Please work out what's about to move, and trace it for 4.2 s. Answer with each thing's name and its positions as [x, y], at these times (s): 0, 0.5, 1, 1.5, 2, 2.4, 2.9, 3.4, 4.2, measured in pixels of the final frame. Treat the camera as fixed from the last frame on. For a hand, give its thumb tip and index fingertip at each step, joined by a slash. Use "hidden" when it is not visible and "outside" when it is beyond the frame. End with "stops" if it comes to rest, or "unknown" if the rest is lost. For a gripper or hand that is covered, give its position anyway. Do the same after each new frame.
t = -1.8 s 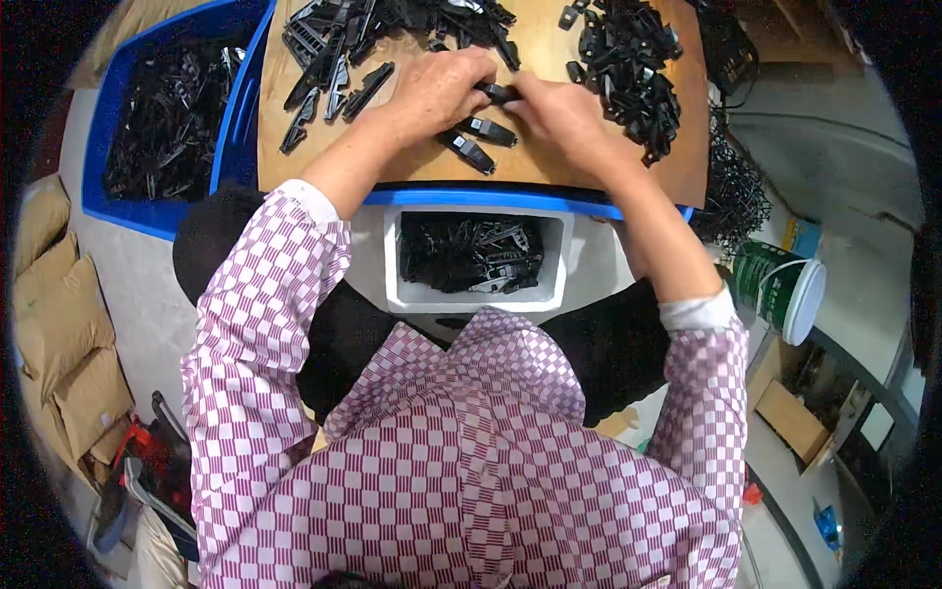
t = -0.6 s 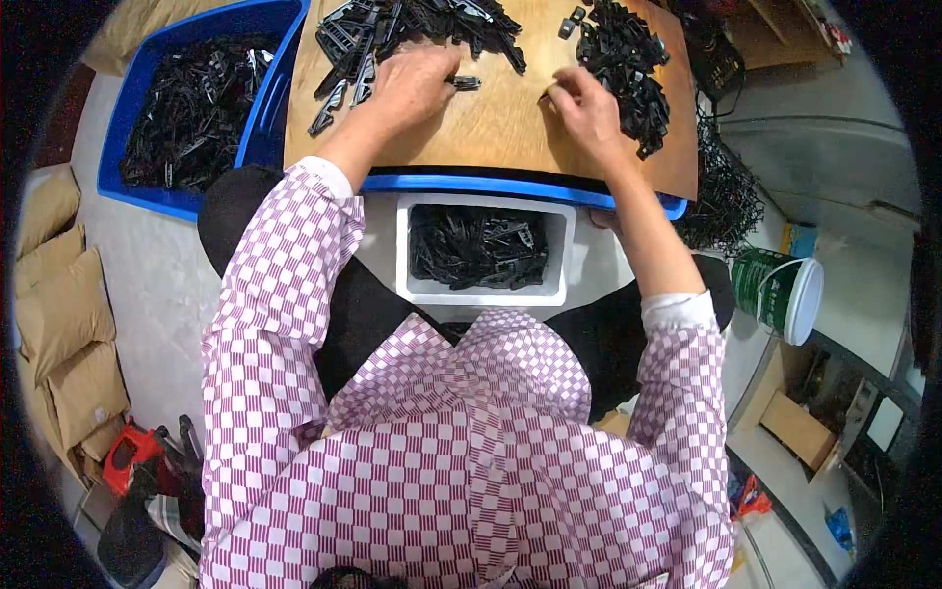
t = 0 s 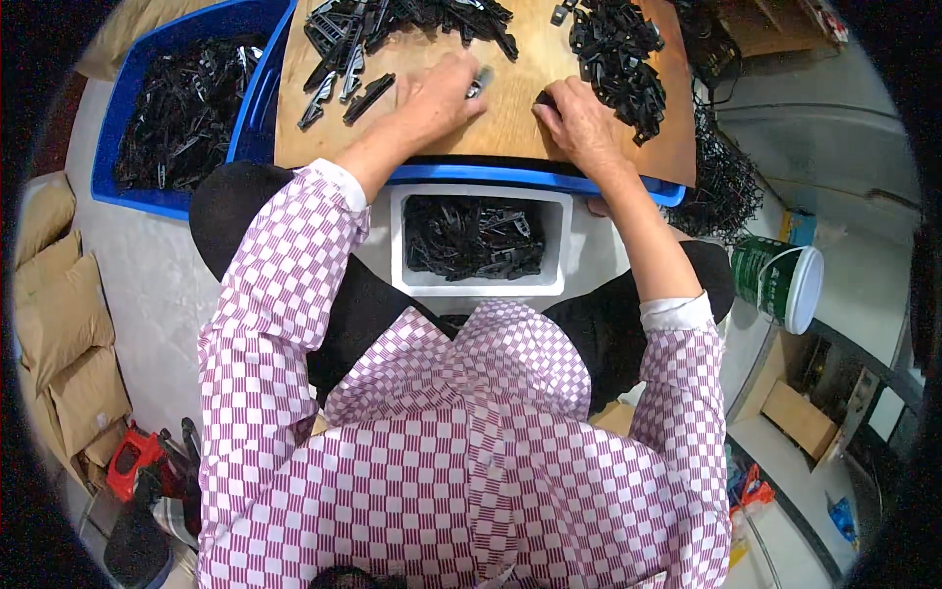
long black plastic clip: [478, 84] [482, 108] [474, 102] hidden hidden hidden hidden hidden hidden
long black plastic clip: [368, 97] [368, 97] [368, 97] [400, 71] [454, 102] [487, 96] [480, 102] [480, 104] hidden
small black plastic cap: [545, 100] [508, 107] hidden hidden hidden hidden hidden hidden hidden
small black plastic cap: hidden hidden hidden [621, 107] [587, 91] [533, 107] [506, 99] [501, 103] hidden
left hand: [474, 88]/[468, 73] [468, 110]/[465, 97] [470, 110]/[467, 98] [395, 103]/[393, 92] [446, 82]/[456, 68] [463, 94]/[462, 80] [463, 101]/[460, 86] [461, 100]/[457, 89] [458, 19]/[466, 6]
right hand: [539, 106]/[550, 95] [510, 116]/[528, 105] [486, 113]/[502, 102] [620, 120]/[632, 107] [583, 103]/[590, 94] [527, 115]/[536, 102] [506, 108]/[520, 95] [500, 115]/[515, 99] [610, 132]/[624, 130]

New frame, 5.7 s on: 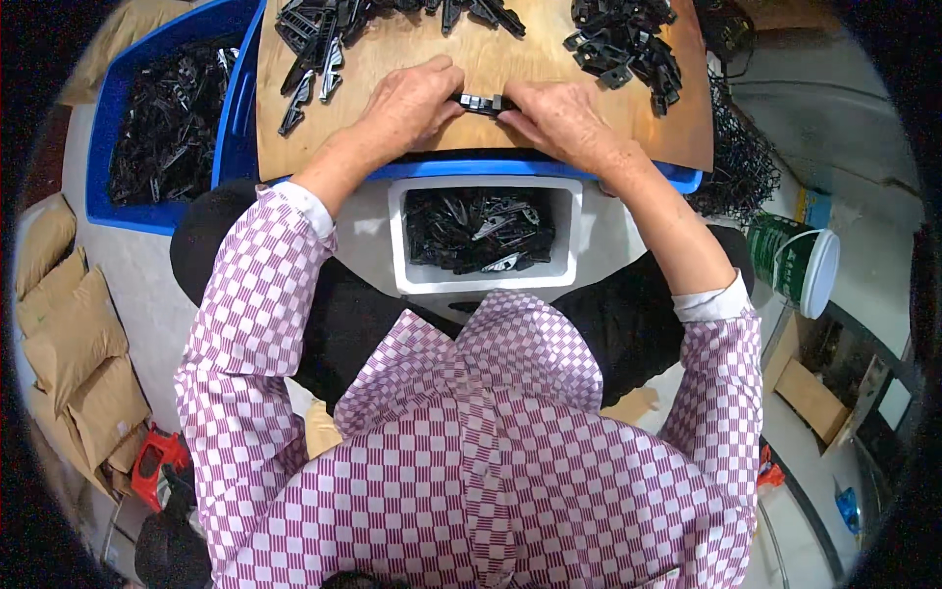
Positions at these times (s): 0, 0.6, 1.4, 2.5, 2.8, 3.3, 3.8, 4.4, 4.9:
long black plastic clip: hidden hidden outside [492, 75] [493, 77] [492, 78] [497, 91] [483, 95] [483, 95]
long black plastic clip: hidden hidden [507, 17] [507, 17] [507, 17] [507, 17] [507, 17] [501, 50] [493, 62]
small black plastic cap: hidden hidden [591, 71] [521, 71] [522, 81] [521, 87] hidden hidden hidden
small black plastic cap: hidden hidden hidden [628, 88] [628, 88] [628, 88] [628, 88] [565, 80] [555, 74]
left hand: [458, 106]/[449, 93] [450, 106]/[451, 88] [458, 33]/[443, 22] [468, 81]/[462, 69] [471, 86]/[469, 73] [473, 88]/[472, 75] [462, 99]/[457, 82] [479, 65]/[482, 50] [469, 66]/[465, 52]
right hand: [507, 118]/[524, 105] [506, 101]/[509, 85] [600, 76]/[601, 63] [519, 81]/[537, 65] [519, 93]/[538, 79] [521, 98]/[538, 85] [523, 91]/[530, 75] [557, 93]/[561, 76] [557, 87]/[563, 73]

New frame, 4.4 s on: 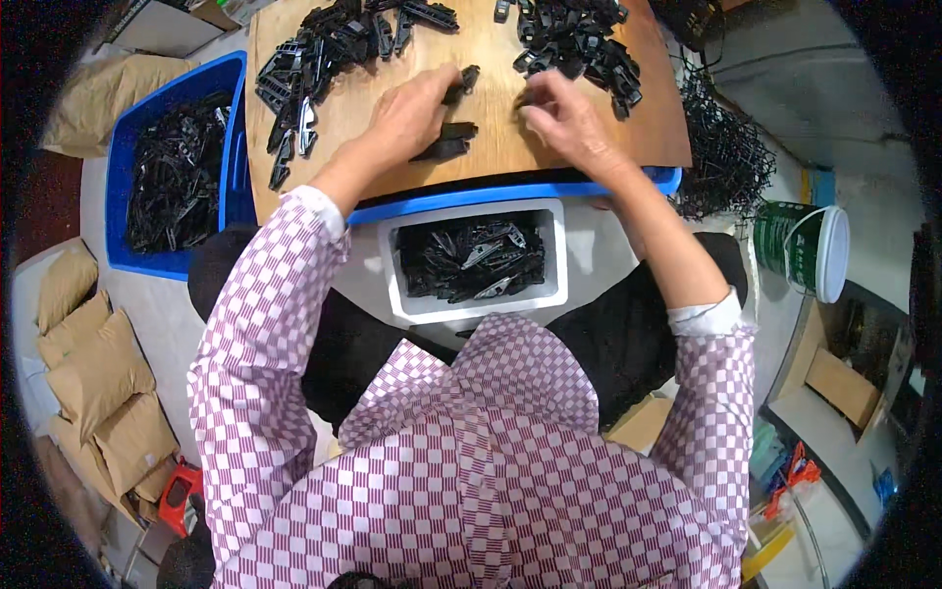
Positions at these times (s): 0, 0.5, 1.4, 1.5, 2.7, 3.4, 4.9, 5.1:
long black plastic clip: [461, 84] [452, 96] [455, 149] stops
long black plastic clip: hidden hidden [445, 27] [445, 27] [468, 124] [466, 111] [454, 107] [456, 109]
small black plastic cap: hidden hidden [525, 63] [525, 63] [526, 118] [492, 105] hidden hidden
left hand: [448, 100]/[449, 85] [438, 103]/[433, 90] [435, 62]/[441, 48] [434, 44]/[441, 29] [448, 134]/[454, 117] [447, 121]/[442, 110] [445, 109]/[442, 99] [449, 123]/[447, 110]
right hand: [526, 116]/[528, 98] [525, 110]/[528, 95] [514, 104]/[514, 92] [531, 99]/[527, 87] [534, 122]/[534, 107] [495, 116]/[507, 101] [465, 110]/[474, 96] [465, 117]/[472, 103]

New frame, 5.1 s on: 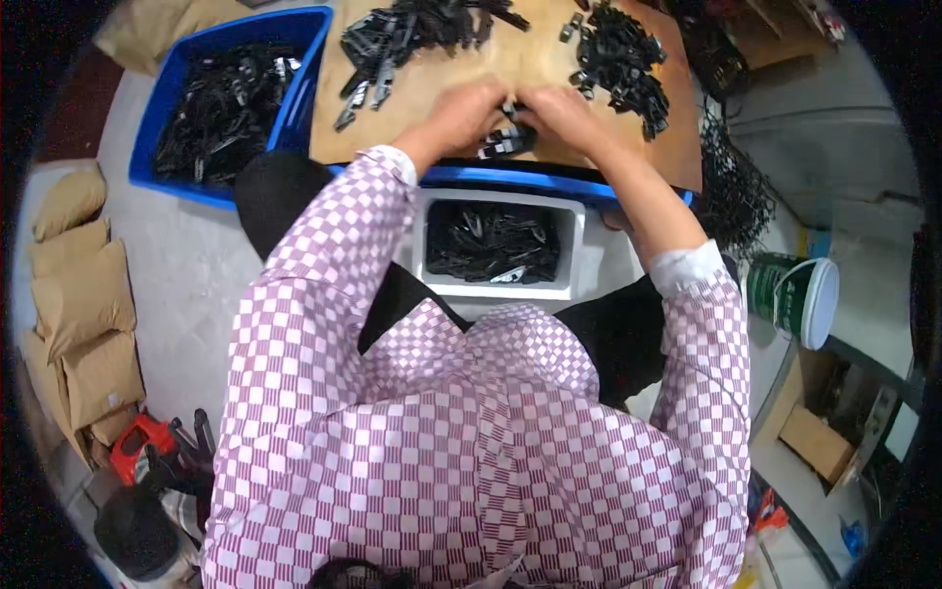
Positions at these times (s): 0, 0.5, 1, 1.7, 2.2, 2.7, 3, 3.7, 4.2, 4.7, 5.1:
long black plastic clip: hidden hidden [472, 99] [515, 118] [517, 115] [516, 116] [515, 131] stops
long black plastic clip: hidden hidden [491, 85] [491, 85] [491, 85] [491, 85] [503, 92] [512, 109] [516, 111] [518, 132] [516, 130]
long black plastic clip: hidden hidden [390, 97] [390, 97] [390, 97] [390, 97] [390, 97] [390, 97] [390, 97] [390, 97] [418, 93]
small black plastic cap: hidden hidden [577, 98] [550, 132] [538, 138] hidden hidden hidden hidden hidden hidden
small black plastic cap: hidden hidden hidden hidden hidden hidden hidden [561, 101] [533, 118] hidden hidden
left hand: [503, 119]/[503, 108] [365, 108]/[355, 87] [469, 111]/[462, 88] [489, 128]/[498, 117] [491, 131]/[493, 118] [491, 127]/[496, 111] [475, 88]/[482, 73] [484, 109]/[485, 96] [492, 112]/[491, 105] [471, 129]/[469, 115] [409, 102]/[403, 85]
right hand: [517, 117]/[526, 107] [590, 123]/[592, 104] [585, 101]/[587, 86] [559, 137]/[561, 126] [540, 149]/[548, 139] [526, 122]/[535, 109] [572, 82]/[567, 66] [558, 109]/[564, 98] [534, 128]/[546, 119] [584, 101]/[598, 98] [616, 112]/[626, 105]

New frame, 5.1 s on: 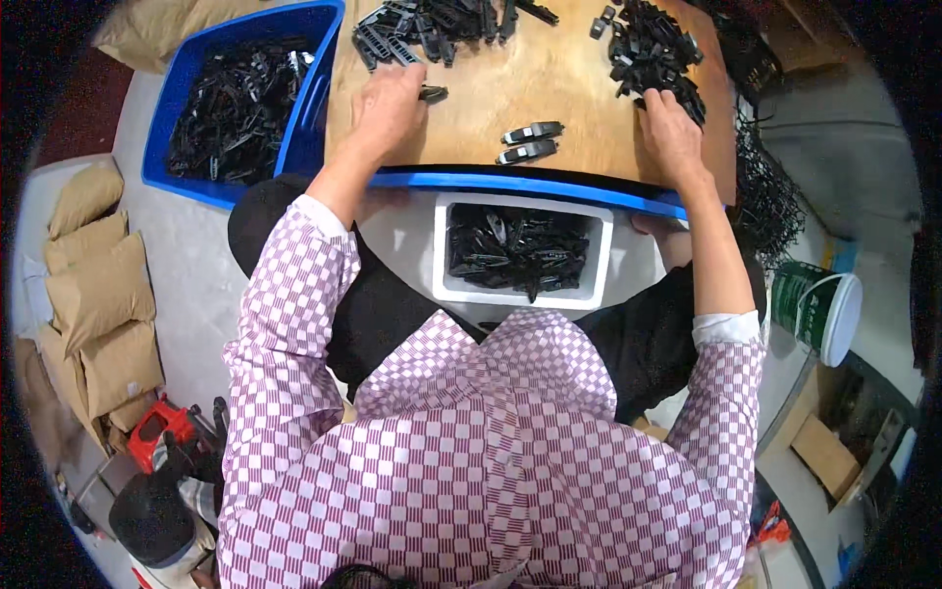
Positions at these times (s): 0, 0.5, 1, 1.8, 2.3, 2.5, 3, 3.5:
long black plastic clip: [428, 93] [539, 95] [534, 98] [549, 108] [551, 110] [547, 106] hidden hidden
small black plastic cap: hidden hidden [611, 111] [615, 113] [574, 115] [569, 114] hidden hidden
left hand: [423, 100]/[415, 81] [518, 109]/[520, 98] [504, 108]/[502, 97] [523, 111]/[523, 99] [528, 116]/[528, 104] [527, 116]/[525, 106] [423, 78]/[437, 59] [487, 82]/[493, 66]
right hand: [642, 110]/[652, 103] [607, 126]/[617, 117] [625, 113]/[633, 105] [611, 119]/[618, 107] [575, 123]/[584, 112] [563, 122]/[573, 113] [553, 190]/[554, 177] [635, 92]/[627, 78]

